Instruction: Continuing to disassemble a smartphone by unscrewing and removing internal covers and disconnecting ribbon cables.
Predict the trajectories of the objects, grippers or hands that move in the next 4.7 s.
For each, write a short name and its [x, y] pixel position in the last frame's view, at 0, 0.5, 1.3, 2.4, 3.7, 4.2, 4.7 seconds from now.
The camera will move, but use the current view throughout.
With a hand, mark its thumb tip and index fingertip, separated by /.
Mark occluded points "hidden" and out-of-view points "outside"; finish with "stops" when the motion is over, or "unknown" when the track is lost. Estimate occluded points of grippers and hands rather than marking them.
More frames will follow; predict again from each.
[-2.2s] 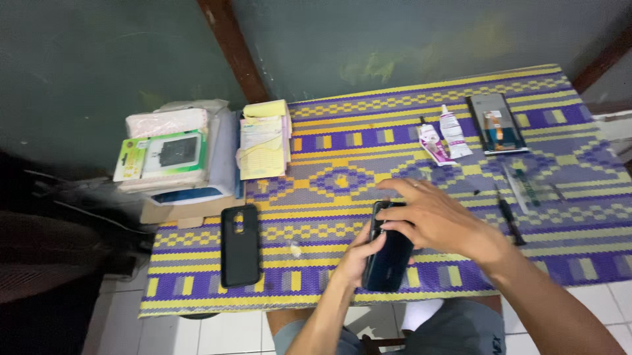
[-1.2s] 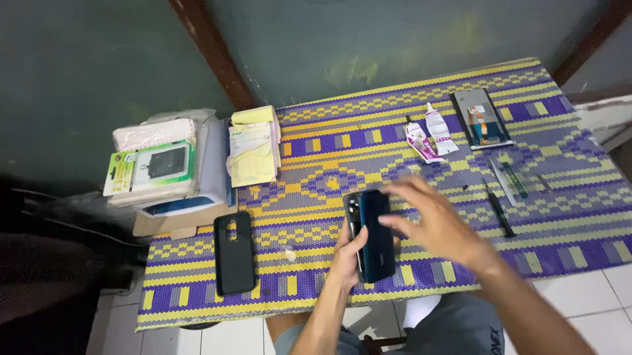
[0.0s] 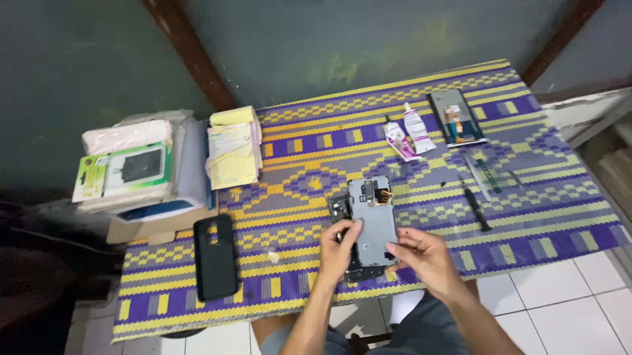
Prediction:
phone back cover, dark blue with gray inside: [373, 222] [376, 226] [376, 227] [385, 207] [371, 221] stops
left hand: [360, 229]/[365, 234] [371, 234]/[363, 242] [371, 235]/[363, 243] [351, 220]/[355, 213] [356, 221]/[344, 210] [354, 219]/[342, 209] [346, 223]/[339, 214]
right hand: [390, 253]/[385, 235] [398, 211]/[392, 195] [393, 204]/[381, 193] [396, 212]/[398, 200] [418, 240]/[417, 225] unknown

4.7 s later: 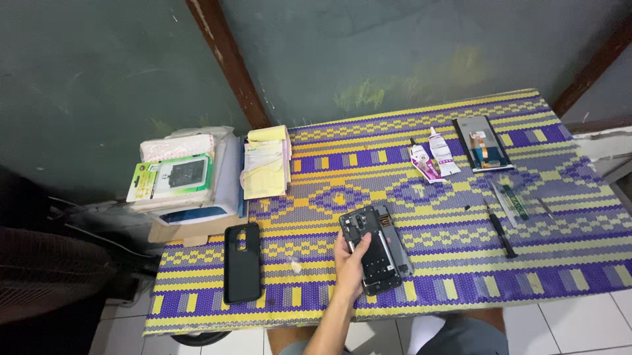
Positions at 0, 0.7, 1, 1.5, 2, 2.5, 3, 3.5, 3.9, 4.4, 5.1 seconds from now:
black smartphone body: [370, 250] [374, 249] [374, 250] [370, 257] [367, 256] [362, 259] [369, 263] stops
black precision screwdriver: [499, 230] [499, 230] [499, 230] [489, 222] [505, 203] [416, 245] [413, 237] [402, 221] [401, 220] [389, 222] [385, 223]
left hand: [370, 239]/[364, 230] [374, 243]/[360, 215] [375, 248]/[363, 214] [381, 255]/[368, 223] [372, 261]/[373, 236] [369, 263]/[358, 217] [378, 270]/[370, 222] [371, 262]/[367, 220] [370, 264]/[366, 218] [371, 264]/[369, 228] [374, 265]/[376, 238]

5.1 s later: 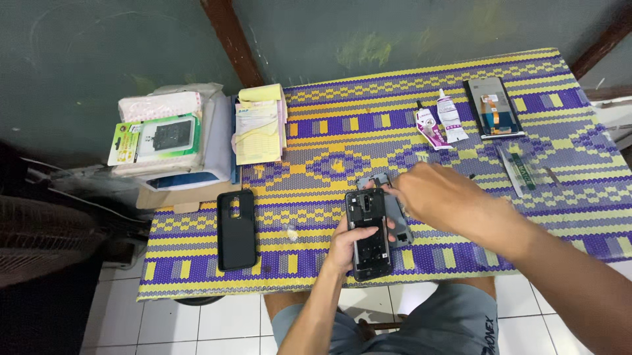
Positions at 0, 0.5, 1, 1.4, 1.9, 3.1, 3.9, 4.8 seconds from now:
black smartphone body: [368, 235] [370, 235] [368, 234] [366, 234] [369, 236] [383, 239] stops
black precision screwdriver: [391, 190] [390, 190] [392, 189] [428, 191] [412, 211] [438, 209] [437, 221] [411, 204]
left hand: [377, 234]/[380, 206] [377, 236]/[378, 208] [377, 236]/[374, 206] [370, 236]/[378, 200] [377, 237]/[385, 221] [393, 237]/[396, 217] [383, 241]/[386, 191] [397, 245]/[391, 199]
right hand: [405, 200]/[396, 198] [406, 199]/[400, 197] [406, 198]/[402, 201] [421, 202]/[410, 190] [410, 218]/[401, 210] [458, 241]/[434, 207] [430, 231]/[423, 212] [419, 216]/[413, 216]

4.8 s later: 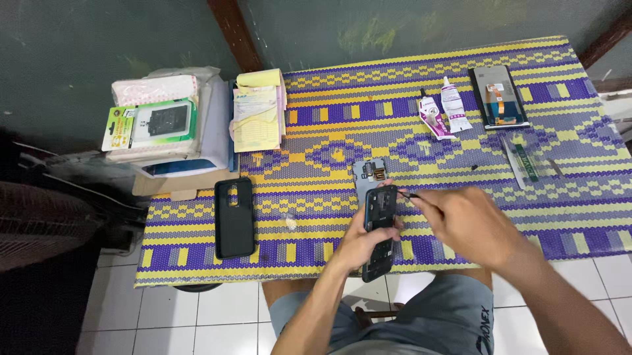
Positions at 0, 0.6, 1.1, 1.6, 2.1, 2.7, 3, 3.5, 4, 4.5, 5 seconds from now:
black smartphone body: [379, 234] [375, 229] [370, 225] stops
black precision screwdriver: [413, 196] [409, 192] [401, 187] [401, 186] [400, 190] [408, 196] [409, 194] [463, 183] [438, 189] [414, 194] [390, 199]
left hand: [398, 238]/[392, 191] [378, 221]/[392, 188] [353, 198]/[385, 180] [352, 197]/[386, 182] [351, 200]/[385, 183] [352, 199]/[384, 182] [353, 200]/[385, 182] [348, 198]/[380, 180] stops
right hand: [421, 208]/[415, 208] [411, 197]/[411, 200] [405, 195]/[401, 197] [410, 199]/[402, 198] [410, 199]/[401, 198] [411, 200]/[402, 200] [414, 201]/[405, 202] [456, 196]/[446, 179] [467, 230]/[439, 199] [469, 227]/[444, 192] [402, 218]/[387, 195]

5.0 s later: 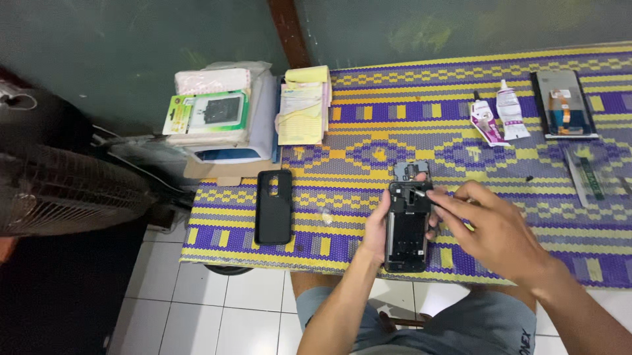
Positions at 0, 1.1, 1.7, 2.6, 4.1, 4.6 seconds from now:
black precision screwdriver: [434, 201] hidden hidden hidden [419, 194] [442, 203]
left hand: [388, 194]/[425, 181] [390, 197]/[417, 183] [390, 197]/[423, 195] [385, 189]/[427, 197] [387, 191]/[421, 186] [389, 193]/[418, 177]
right hand: [445, 222]/[431, 196] [431, 217]/[423, 206] [424, 207]/[417, 192] [426, 207]/[414, 196] [432, 203]/[420, 205] [436, 208]/[422, 200]

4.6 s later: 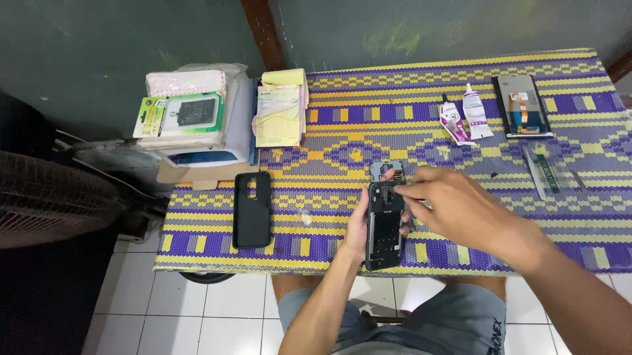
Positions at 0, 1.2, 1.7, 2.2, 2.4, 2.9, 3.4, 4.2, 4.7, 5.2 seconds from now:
black precision screwdriver: [416, 199] [393, 189] hidden hidden hidden hidden [438, 195] [467, 203] hidden hidden
left hand: [366, 192]/[394, 176] [368, 192]/[396, 178] [367, 191]/[394, 175] [368, 188]/[401, 190] [366, 186]/[401, 194] [366, 187]/[405, 196] [366, 191]/[394, 175] [355, 189]/[387, 177] stops
right hand: [410, 205]/[397, 197] [406, 200]/[396, 195] [397, 195]/[403, 203] [403, 200]/[402, 203] [405, 203]/[397, 202] [406, 204]/[399, 199] [435, 200]/[420, 190] [485, 244]/[458, 204] [442, 287]/[419, 261] [296, 340]/[276, 310]

